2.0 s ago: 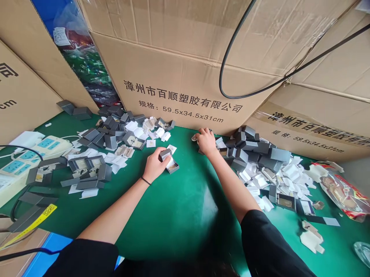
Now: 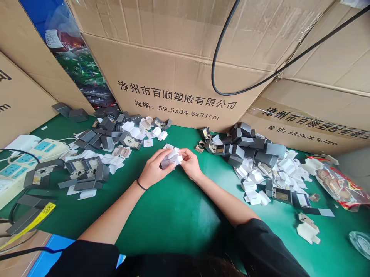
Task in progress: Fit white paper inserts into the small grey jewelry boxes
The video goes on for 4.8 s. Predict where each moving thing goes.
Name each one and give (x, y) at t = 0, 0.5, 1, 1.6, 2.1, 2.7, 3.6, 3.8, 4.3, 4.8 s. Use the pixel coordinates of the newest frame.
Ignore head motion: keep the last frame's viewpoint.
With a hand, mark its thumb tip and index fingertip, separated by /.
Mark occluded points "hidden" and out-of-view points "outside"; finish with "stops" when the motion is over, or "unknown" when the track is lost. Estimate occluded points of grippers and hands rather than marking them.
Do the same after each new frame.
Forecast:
folded white paper insert: (174, 157) (172, 155) (167, 150) (169, 152) (168, 154) (166, 157) (179, 144) (186, 149) (187, 148) (170, 141)
left hand: (173, 164)/(174, 151) (170, 160)/(173, 151) (161, 152)/(158, 141) (165, 154)/(165, 145) (166, 154)/(167, 147) (165, 157)/(166, 149) (155, 169)/(164, 152) (156, 173)/(166, 154) (162, 169)/(169, 151) (162, 169)/(169, 152)
right hand: (174, 161)/(177, 154) (178, 155)/(175, 153) (177, 155)/(179, 143) (172, 158)/(171, 146) (171, 160)/(169, 147) (167, 166)/(166, 151) (180, 150)/(180, 145) (181, 149)/(181, 147) (183, 147)/(181, 145) (174, 142)/(170, 139)

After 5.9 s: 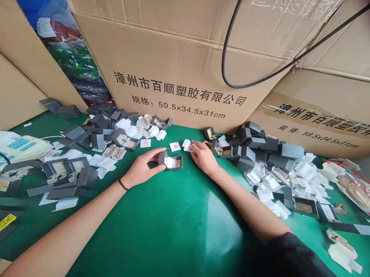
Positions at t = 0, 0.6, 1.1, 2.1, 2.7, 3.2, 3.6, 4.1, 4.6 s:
folded white paper insert: (187, 145) (190, 143) (177, 155) (174, 159) (174, 161) stops
right hand: (193, 152)/(189, 150) (190, 151)/(193, 136) (178, 165)/(178, 146) (177, 168)/(176, 163) (177, 167)/(173, 167) (177, 170)/(172, 168) (178, 166)/(175, 159) (176, 167)/(173, 164) (174, 168)/(172, 159)

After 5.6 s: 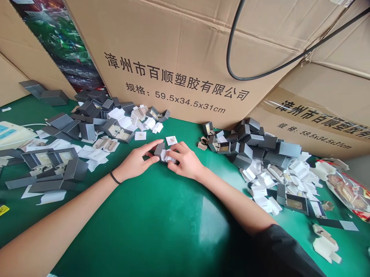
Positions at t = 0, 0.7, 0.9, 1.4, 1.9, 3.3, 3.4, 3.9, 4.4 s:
small grey hinged jewelry box: (162, 152) (166, 150) (169, 150) (182, 144) stops
folded white paper insert: (168, 156) (169, 155) (170, 154) (182, 147) (179, 145) (180, 146) (180, 144) (180, 150) (180, 150)
left hand: (160, 157)/(162, 141) (162, 156)/(162, 146) (167, 159)/(166, 149) (181, 147)/(182, 136) (175, 144)/(180, 137) (177, 145)/(181, 139) stops
right hand: (171, 161)/(166, 158) (169, 160)/(166, 154) (170, 159)/(167, 154) (183, 149)/(182, 147) (179, 149)/(177, 144) (180, 148)/(178, 145) (179, 148)/(179, 143) (182, 144)/(178, 146) (181, 146)/(183, 146)

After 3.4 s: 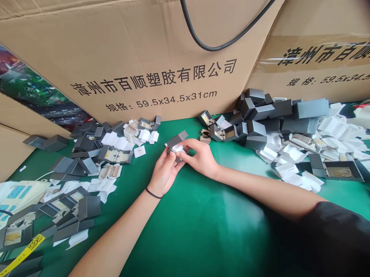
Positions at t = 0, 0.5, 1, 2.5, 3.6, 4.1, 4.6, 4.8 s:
small grey hinged jewelry box: (177, 145) (179, 147) (177, 148) (177, 151) (175, 155) (175, 155) (176, 154) (178, 153)
folded white paper insert: (177, 149) (181, 155) (180, 155) (179, 159) (178, 160) (179, 161) (179, 161) (180, 159)
right hand: (178, 153)/(176, 149) (180, 148)/(177, 151) (179, 151)/(182, 150) (180, 152)/(181, 155) (179, 149)/(178, 154) (178, 153)/(181, 155) (179, 153)/(178, 146) (179, 152)/(180, 146)

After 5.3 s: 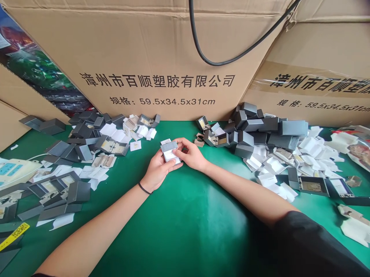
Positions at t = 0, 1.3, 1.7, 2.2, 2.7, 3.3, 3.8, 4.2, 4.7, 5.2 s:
small grey hinged jewelry box: (171, 152) (177, 153) (178, 157) (175, 159) (177, 151) (175, 150) (194, 134) (323, 131) (294, 151) hidden
folded white paper insert: (172, 157) (177, 157) (177, 160) (174, 164) hidden hidden hidden hidden hidden hidden
left hand: (178, 159)/(174, 144) (168, 150)/(177, 151) (170, 149)/(176, 152) (170, 150)/(176, 150) (172, 162)/(176, 151) (173, 160)/(179, 148) (190, 144)/(191, 128) (318, 144)/(329, 133) (292, 162)/(304, 155) (214, 172)/(225, 168)
right hand: (174, 151)/(173, 144) (177, 147)/(183, 151) (176, 150)/(176, 144) (175, 150)/(179, 152) (174, 158)/(173, 154) (175, 154)/(176, 151) (192, 144)/(192, 118) (314, 144)/(326, 114) (296, 159)/(295, 139) (236, 181)/(230, 188)

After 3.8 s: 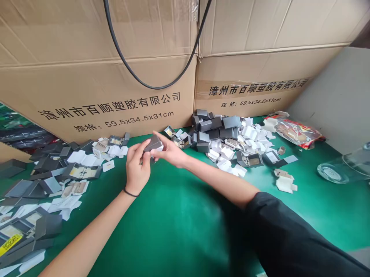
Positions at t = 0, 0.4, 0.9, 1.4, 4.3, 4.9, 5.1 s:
small grey hinged jewelry box: (153, 145) (238, 124) (237, 140) hidden hidden hidden hidden
small grey hinged jewelry box: (83, 172) (83, 172) (83, 172) (83, 172) (133, 160) (106, 171) (106, 171)
left hand: (150, 153)/(150, 140) (236, 133)/(241, 124) (234, 149)/(242, 142) (180, 172)/(189, 166) (120, 164)/(121, 160) (84, 170)/(100, 166) (81, 171)/(99, 168)
right hand: (151, 153)/(152, 132) (237, 134)/(239, 112) (242, 146)/(239, 131) (190, 173)/(192, 181) (142, 164)/(136, 158) (122, 165)/(118, 162) (124, 164)/(129, 165)

